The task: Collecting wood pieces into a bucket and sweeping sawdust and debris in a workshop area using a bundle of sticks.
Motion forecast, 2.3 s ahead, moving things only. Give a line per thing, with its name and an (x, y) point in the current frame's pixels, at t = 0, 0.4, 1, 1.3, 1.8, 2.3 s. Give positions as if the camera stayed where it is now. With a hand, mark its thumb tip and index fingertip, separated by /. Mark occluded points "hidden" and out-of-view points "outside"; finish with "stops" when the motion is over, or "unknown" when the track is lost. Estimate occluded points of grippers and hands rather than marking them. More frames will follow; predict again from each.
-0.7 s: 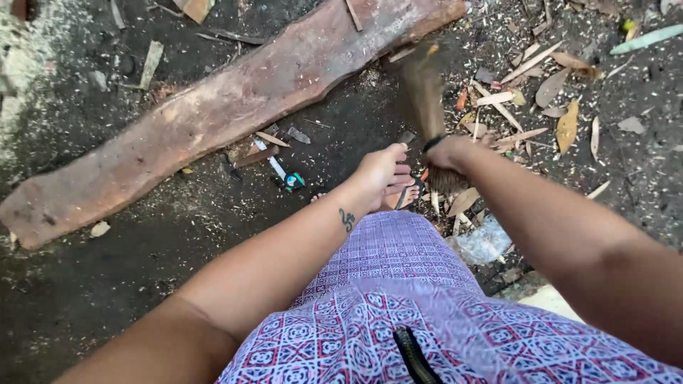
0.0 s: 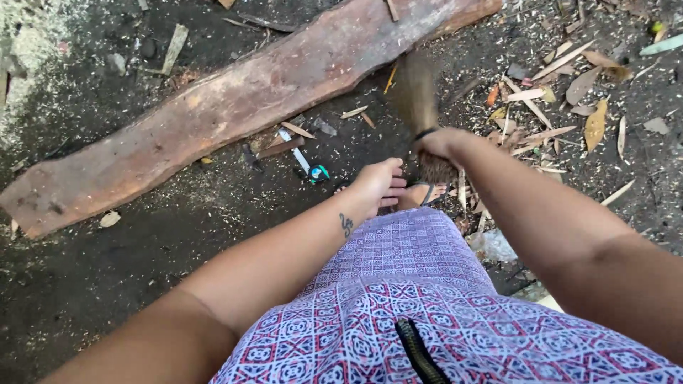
stick bundle broom: (424, 119) (399, 200) (402, 174) (416, 127) (383, 190) (510, 146)
left hand: (399, 162)/(402, 174) (369, 178)/(376, 188) (330, 183)/(337, 188) (334, 186)/(342, 192) (336, 187)/(344, 194) (426, 161)/(425, 171)
right hand: (416, 154)/(424, 157) (395, 233)/(407, 237) (400, 172)/(399, 181) (397, 138)/(398, 145) (389, 191)/(387, 204) (491, 185)/(487, 184)

